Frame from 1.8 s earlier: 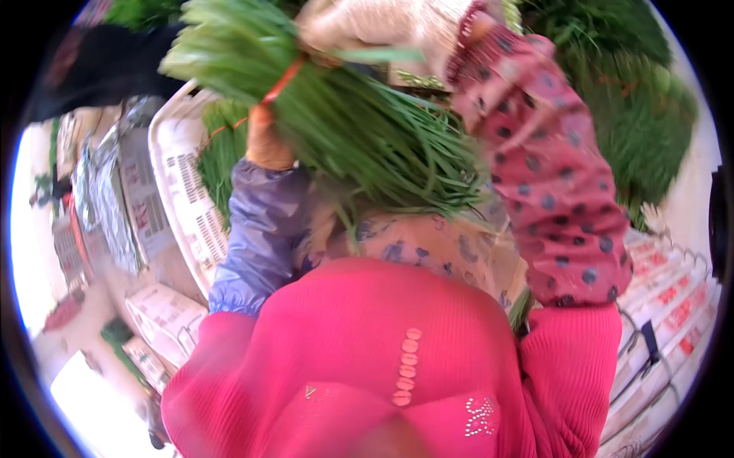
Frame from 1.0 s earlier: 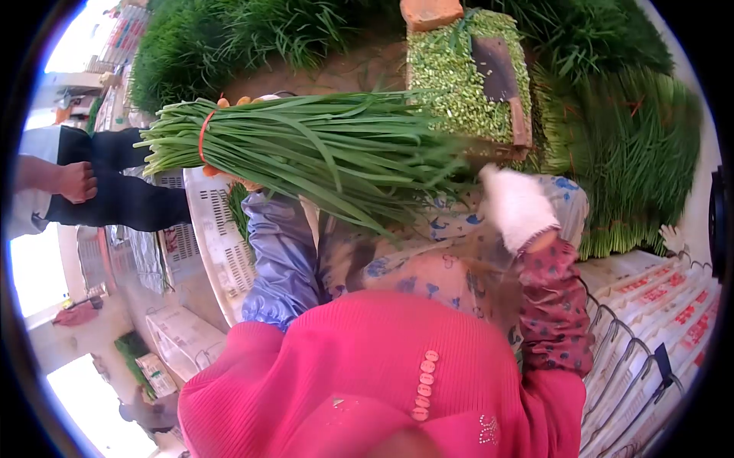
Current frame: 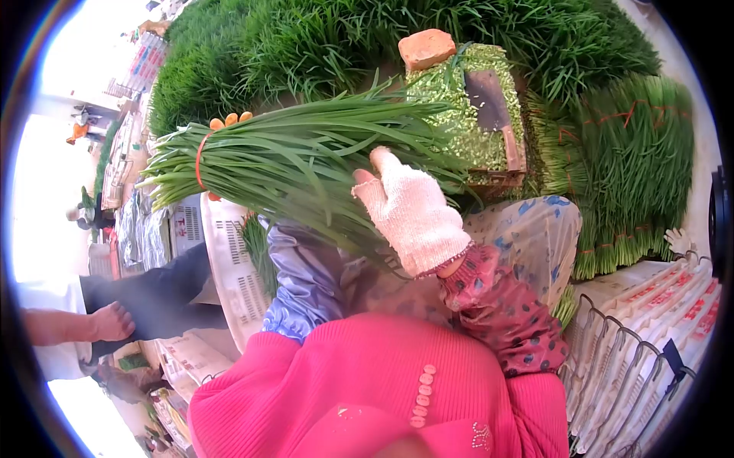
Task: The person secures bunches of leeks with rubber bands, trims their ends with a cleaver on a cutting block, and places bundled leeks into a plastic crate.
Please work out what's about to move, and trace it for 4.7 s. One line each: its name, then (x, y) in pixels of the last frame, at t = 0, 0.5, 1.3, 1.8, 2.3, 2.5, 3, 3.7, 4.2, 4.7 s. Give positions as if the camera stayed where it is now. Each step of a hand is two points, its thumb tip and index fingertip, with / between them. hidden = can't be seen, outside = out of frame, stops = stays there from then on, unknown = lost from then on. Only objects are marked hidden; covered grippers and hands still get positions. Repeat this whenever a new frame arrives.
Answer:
leek bunch tied with a red band: (296, 163) hidden hidden (303, 143) (301, 127) (321, 127) (342, 141) (336, 135) (320, 113) (354, 119)
right hand: (362, 180)/(378, 167) (372, 165)/(398, 122) (360, 227)/(339, 206) (453, 159)/(466, 122) (462, 192)/(459, 175) (403, 145)/(398, 110) (460, 165)/(459, 150) (448, 182)/(453, 170) (442, 172)/(444, 134) (392, 177)/(385, 152)

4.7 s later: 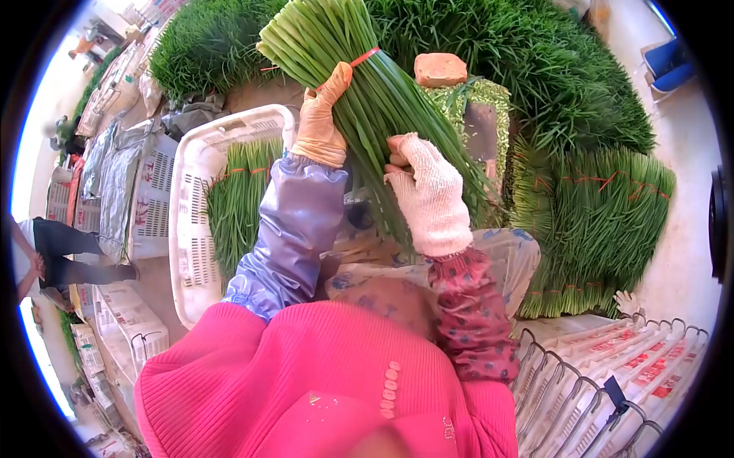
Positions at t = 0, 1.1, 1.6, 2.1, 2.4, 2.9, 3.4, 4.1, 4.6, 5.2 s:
leek bunch tied with a red band: (369, 109) (379, 111) (411, 132) (397, 110) (388, 111) (401, 133) (443, 129) (421, 136) (412, 135) (425, 138)
left hand: (343, 70)/(336, 59) (374, 93)/(365, 72) (393, 117)/(399, 92) (390, 111)/(389, 94) (383, 107)/(381, 94) (396, 119)/(393, 97) (429, 182)/(417, 97) (425, 188)/(438, 124) (433, 157)/(412, 108) (414, 182)/(426, 114)
right hand: (391, 170)/(394, 145) (391, 145)/(400, 134) (564, 58)/(552, 49) (402, 141)/(404, 125) (402, 147)/(394, 129) (450, 120)/(449, 114) (422, 144)/(506, 105) (445, 117)/(488, 68) (470, 138)/(494, 103) (430, 189)/(452, 137)

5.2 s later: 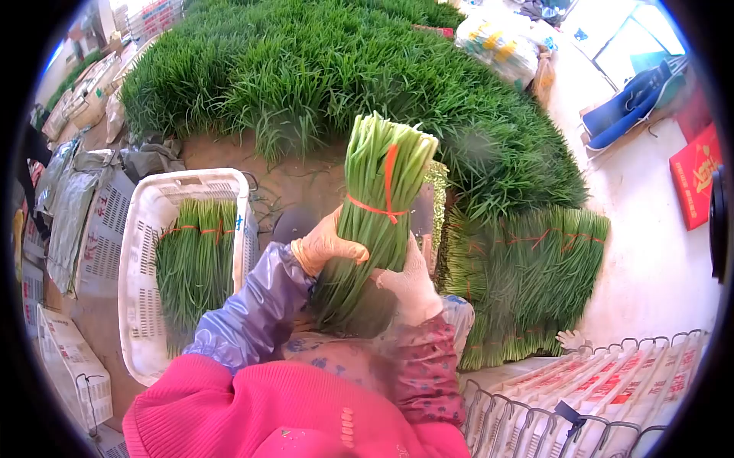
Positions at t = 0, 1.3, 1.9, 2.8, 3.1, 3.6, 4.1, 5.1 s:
leek bunch tied with a red band: (373, 223) (358, 226) (376, 238) (338, 235) (315, 218) (311, 200) (316, 217) (309, 222)
left hand: (363, 264)/(375, 202) (364, 243)/(353, 203) (370, 270)/(364, 209) (338, 213)/(327, 191) (265, 178)/(277, 176) (238, 186)/(261, 181) (259, 177)/(276, 176) (284, 202)/(284, 183)
right hand: (375, 268)/(395, 220) (494, 228)/(479, 230) (453, 188)/(453, 173) (497, 160)/(499, 159) (461, 206)/(466, 197) (312, 283)/(313, 251) (412, 222)/(412, 195) (366, 255)/(372, 215)

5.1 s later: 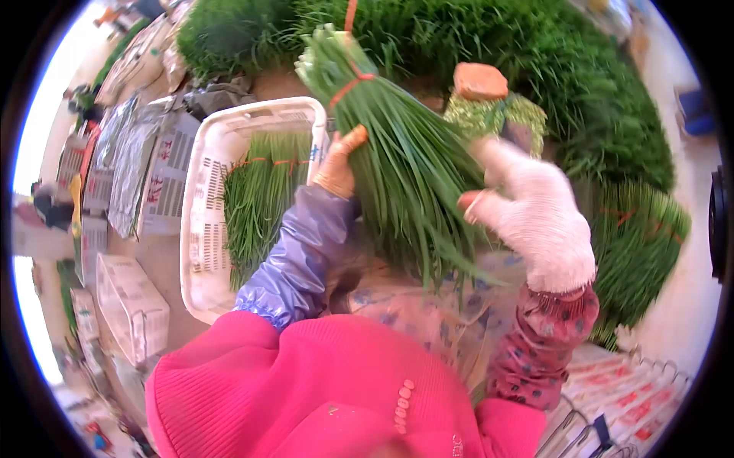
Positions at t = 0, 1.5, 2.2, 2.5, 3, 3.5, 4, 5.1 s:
leek bunch tied with a red band: (396, 155) (184, 215) (159, 207) (200, 221) (240, 204) (234, 196) hidden hidden
left hand: (366, 131)/(367, 110) (185, 215)/(168, 184) (156, 223)/(140, 199) (196, 222)/(185, 197) (240, 188)/(234, 172) (241, 174)/(231, 165) (285, 198)/(277, 186) (306, 118)/(303, 111)
right hand: (466, 204)/(475, 154) (323, 221)/(323, 204) (301, 206)/(300, 192) (306, 209)/(304, 195) (304, 208)/(307, 198) (302, 202)/(302, 196) (301, 217)/(303, 208) (566, 268)/(569, 263)

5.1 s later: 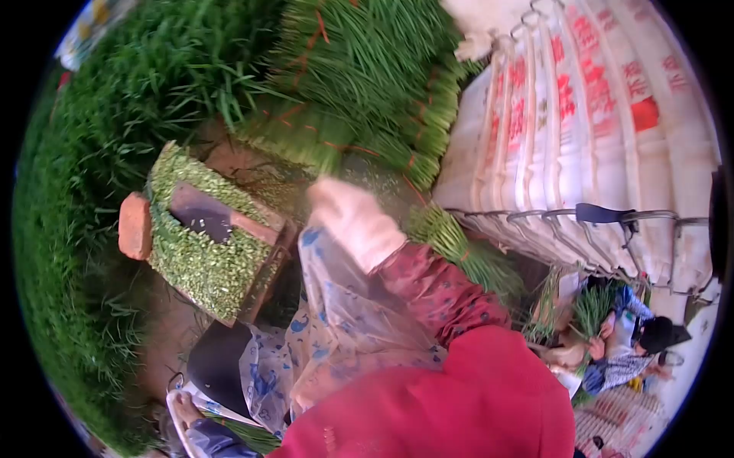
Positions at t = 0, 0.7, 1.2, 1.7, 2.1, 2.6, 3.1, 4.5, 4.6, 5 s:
leek bunch tied with a red band: (350, 132) (350, 132) (336, 134) (334, 127) (340, 116) (233, 120) (130, 410) (187, 393) (194, 392) (204, 383)
left hand: (183, 391)/(178, 389) (225, 282)/(225, 271) (221, 274)/(218, 260) (223, 278)/(222, 262) (222, 276)/(220, 261) (217, 295)/(213, 268) outside/(143, 420) (184, 411)/(171, 398) (177, 411)/(167, 399) (175, 408)/(168, 400)
right hand: (320, 217)/(318, 203) (384, 184)/(390, 178) (318, 153)/(347, 159) (321, 143)/(344, 150) (353, 122)/(349, 133) (269, 201)/(230, 190) outside/(206, 441) (264, 429)/(235, 435) (242, 389)/(224, 387) (268, 391)/(252, 387)

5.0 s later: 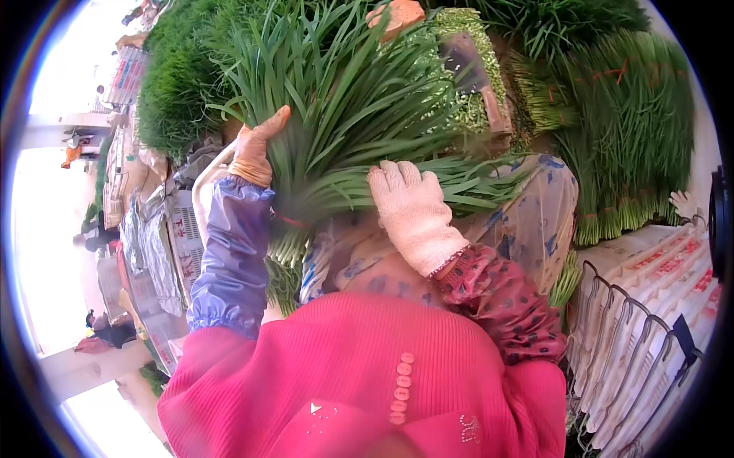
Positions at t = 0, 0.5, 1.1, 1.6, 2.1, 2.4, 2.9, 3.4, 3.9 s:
leek bunch tied with a red band: (338, 132) (335, 121) (326, 126) (319, 126) (381, 174) (406, 171) (385, 178) (370, 178) (365, 178)
left hand: (284, 115)/(284, 107) (293, 118)/(297, 103) (284, 120)/(292, 103) (268, 134)/(264, 113) (332, 172)/(327, 83) (381, 153)/(358, 82) (332, 154)/(318, 99) (304, 259)/(287, 163) (304, 240)/(288, 164)
right hand: (384, 195)/(380, 175) (354, 191)/(347, 136) (350, 187)/(341, 133) (354, 186)/(350, 132) (420, 181)/(426, 159) (507, 147)/(513, 127) (548, 135)/(550, 122) (459, 179)/(461, 149) (479, 129)/(475, 129)

